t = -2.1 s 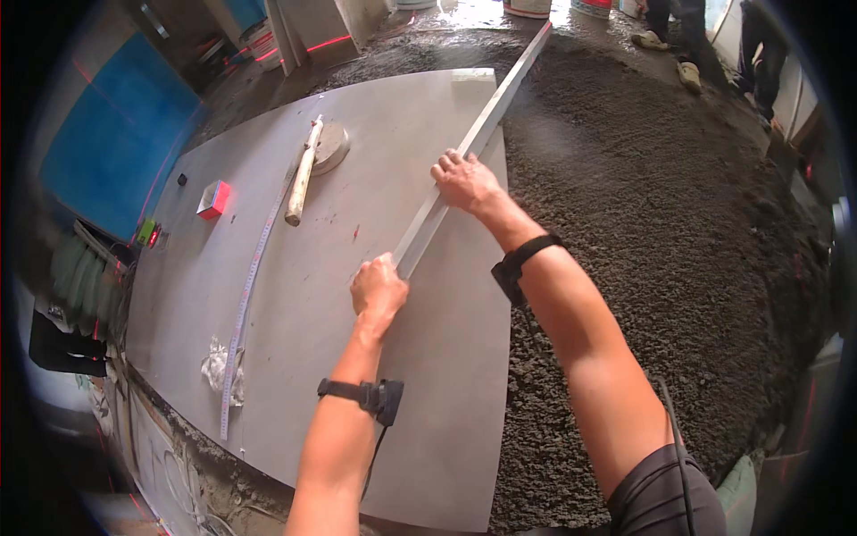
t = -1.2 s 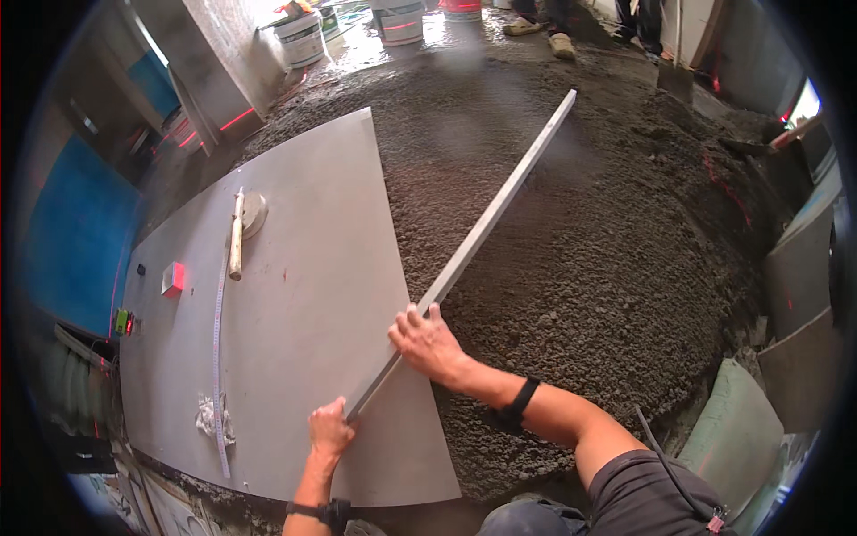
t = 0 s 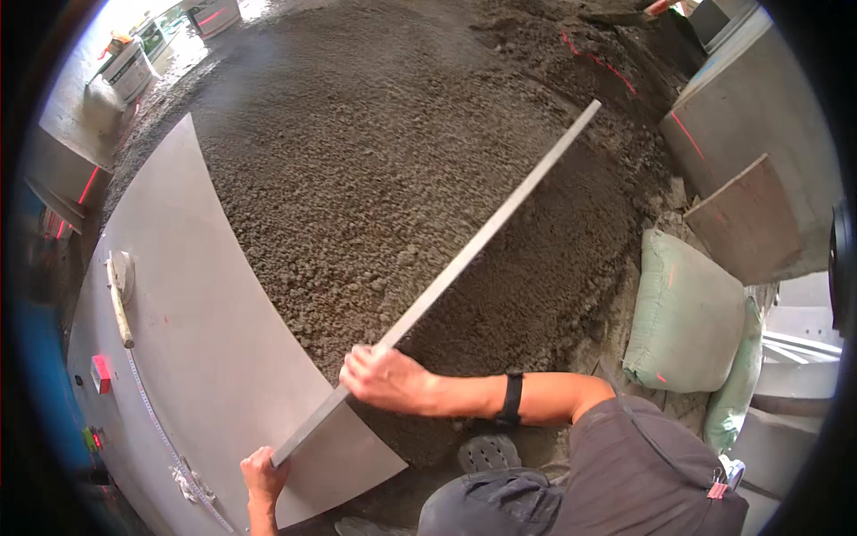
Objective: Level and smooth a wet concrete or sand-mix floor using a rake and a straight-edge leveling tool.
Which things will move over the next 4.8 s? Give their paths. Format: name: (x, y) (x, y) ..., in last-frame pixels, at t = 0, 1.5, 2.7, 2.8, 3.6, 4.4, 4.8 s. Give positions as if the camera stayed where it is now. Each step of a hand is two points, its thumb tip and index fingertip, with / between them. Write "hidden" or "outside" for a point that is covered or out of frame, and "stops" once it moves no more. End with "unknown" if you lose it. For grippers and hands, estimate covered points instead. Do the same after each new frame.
long aluminum straight-edge: (433, 292) (447, 322) (395, 360) (389, 342) (182, 202) (164, 321) (170, 316)
left hand: (285, 457)/(275, 459) (283, 487)/(270, 492) (269, 478)/(255, 478) (269, 466)/(254, 467) (207, 316)/(197, 326) (262, 439)/(260, 440) (268, 444)/(254, 457)
right hand: (357, 379)/(359, 369) (430, 340)/(424, 328) (415, 362)/(408, 350) (405, 340)/(396, 326) (452, 391)/(452, 382) (444, 397)/(444, 388) (441, 190)/(402, 202)

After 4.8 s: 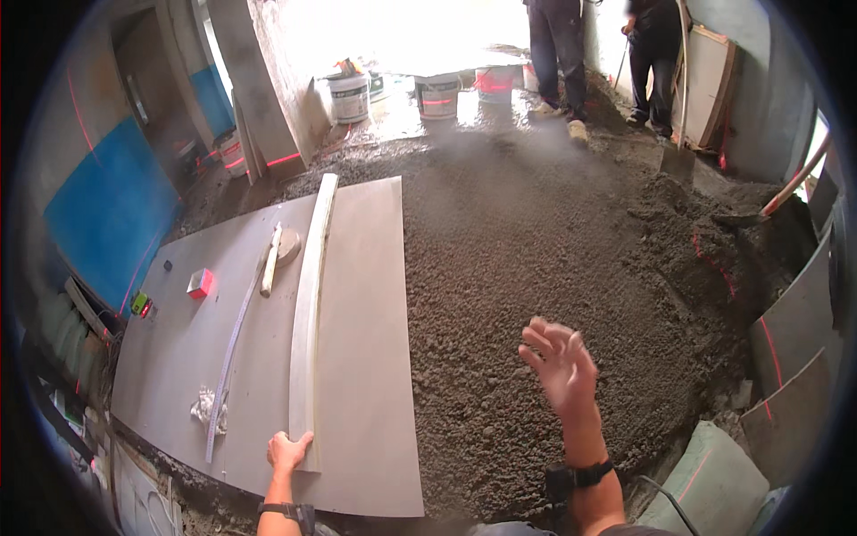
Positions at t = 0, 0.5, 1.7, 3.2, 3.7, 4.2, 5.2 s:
left hand: (309, 441)/(286, 440) (316, 411)/(301, 400) (326, 323)/(323, 330) (301, 325)/(301, 330) stops
right hand: (572, 333)/(546, 332) (531, 361)/(522, 371) (434, 441)/(445, 436) (412, 423)/(429, 412) stops

